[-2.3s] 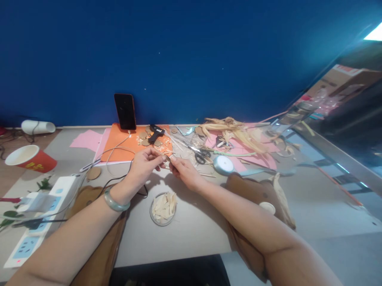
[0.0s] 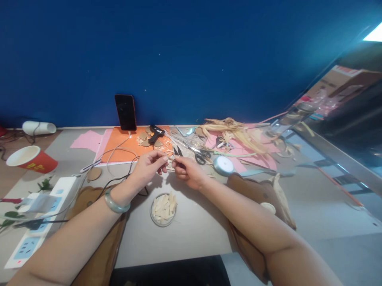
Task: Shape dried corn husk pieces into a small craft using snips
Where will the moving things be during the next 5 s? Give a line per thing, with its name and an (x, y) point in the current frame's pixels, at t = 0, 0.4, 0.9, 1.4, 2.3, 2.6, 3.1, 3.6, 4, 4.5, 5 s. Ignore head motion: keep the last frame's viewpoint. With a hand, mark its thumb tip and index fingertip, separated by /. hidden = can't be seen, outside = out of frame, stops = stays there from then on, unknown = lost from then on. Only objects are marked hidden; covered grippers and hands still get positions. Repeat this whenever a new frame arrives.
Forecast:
small black thread snips: (178, 153) (181, 155) (180, 154) (178, 155) (174, 159) (173, 159) (173, 159) (179, 154) (185, 153) (181, 156) (172, 160)

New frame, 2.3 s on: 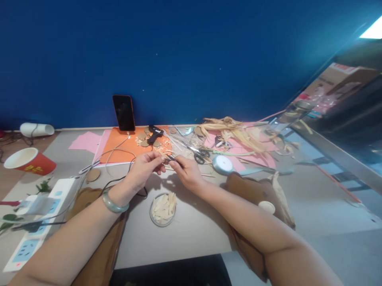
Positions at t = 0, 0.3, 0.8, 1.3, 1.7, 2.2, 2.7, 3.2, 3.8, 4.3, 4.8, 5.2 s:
small black thread snips: (173, 159) (172, 159) (172, 159) (177, 154) (183, 153) (180, 156) (171, 160) stops
left hand: (168, 156)/(164, 161) (169, 157)/(165, 162) (169, 157)/(165, 162) (169, 158)/(166, 160) (171, 160)/(167, 158) (169, 157)/(166, 160) (164, 155)/(162, 159) (164, 156)/(161, 159) (164, 157)/(162, 161) (165, 156)/(163, 161) (169, 159)/(168, 167) (169, 163)/(168, 168)
right hand: (170, 161)/(169, 166) (170, 161)/(169, 167) (171, 161)/(168, 166) (178, 151)/(175, 165) (172, 158)/(177, 162) (172, 157)/(174, 165) (172, 156)/(170, 170) (169, 159)/(168, 173) (169, 158)/(170, 173) (169, 157)/(171, 173) stops

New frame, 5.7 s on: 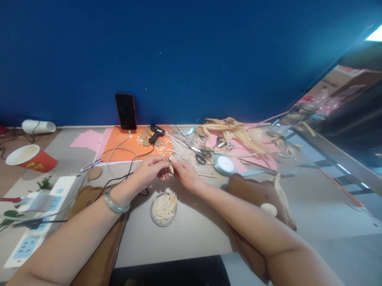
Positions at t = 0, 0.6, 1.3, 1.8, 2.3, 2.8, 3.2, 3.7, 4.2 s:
small black thread snips: (171, 162) (184, 148) (177, 151) (181, 153) (181, 154) (173, 160) (171, 160) (173, 159) (180, 156)
small corn husk piece: hidden hidden hidden (171, 158) (163, 157) (168, 160) (169, 163) (170, 161) (169, 159)
left hand: (172, 164)/(170, 170) (173, 176)/(170, 183) (169, 200)/(161, 198) (171, 158)/(168, 156) (166, 152)/(163, 156) (171, 157)/(168, 163) (172, 159)/(169, 165) (172, 158)/(169, 165) (170, 156)/(166, 158)
right hand: (171, 157)/(174, 173) (184, 146)/(183, 160) (177, 153)/(177, 154) (173, 157)/(175, 161) (174, 157)/(177, 158) (173, 155)/(174, 168) (172, 156)/(172, 169) (174, 154)/(176, 167) (170, 160)/(175, 164)

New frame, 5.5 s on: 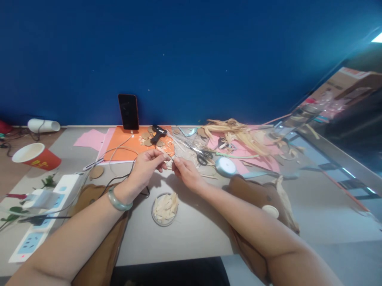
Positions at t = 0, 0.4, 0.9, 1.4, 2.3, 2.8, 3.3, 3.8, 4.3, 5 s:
small black thread snips: (172, 159) (173, 159) (182, 158) (182, 154) (178, 160) (174, 161) (174, 161) (178, 155) (181, 159) (172, 161)
small corn husk piece: (167, 156) (168, 156) (171, 160) (172, 162) (171, 160) (173, 169) (174, 169) (171, 161) (173, 160) (169, 159)
left hand: (169, 154)/(166, 158) (170, 154)/(166, 158) (172, 158)/(168, 162) (172, 159)/(173, 156) (172, 157)/(170, 159) (174, 160)/(170, 165) (175, 160)/(171, 166) (172, 156)/(168, 162) (172, 158)/(168, 158) (170, 154)/(164, 156)
right hand: (175, 156)/(174, 170) (175, 156)/(174, 170) (172, 160)/(175, 165) (174, 160)/(178, 164) (180, 153)/(176, 167) (175, 159)/(175, 171) (174, 159)/(173, 171) (179, 155)/(176, 167) (171, 162)/(175, 167) (175, 159)/(174, 172)

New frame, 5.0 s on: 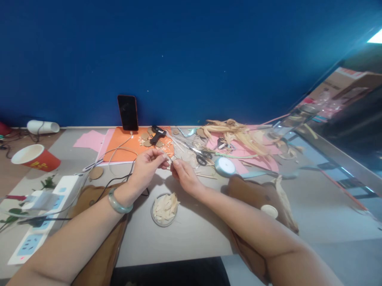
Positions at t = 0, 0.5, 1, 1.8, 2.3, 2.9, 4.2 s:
small black thread snips: (171, 161) (197, 144) (186, 158) (178, 159) (173, 163) (173, 162) (179, 158)
small corn husk piece: (168, 160) (175, 184) hidden hidden hidden hidden hidden
left hand: (169, 155)/(164, 156) (171, 187)/(173, 186) (165, 202)/(166, 204) (170, 157)/(166, 159) (173, 160)/(170, 164) (174, 161)/(170, 165) (171, 157)/(166, 161)
right hand: (174, 159)/(173, 172) (188, 148)/(192, 151) (190, 161)/(190, 162) (170, 163)/(173, 166) (176, 157)/(177, 170) (174, 158)/(176, 171) (172, 159)/(175, 167)

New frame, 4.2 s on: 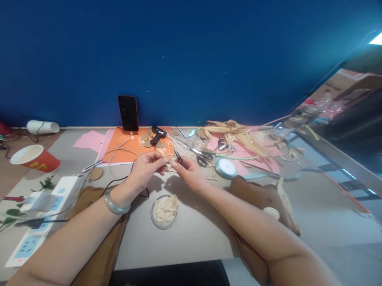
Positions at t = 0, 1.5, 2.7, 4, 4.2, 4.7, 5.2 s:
small black thread snips: (179, 159) (171, 160) (181, 160) (174, 163) stops

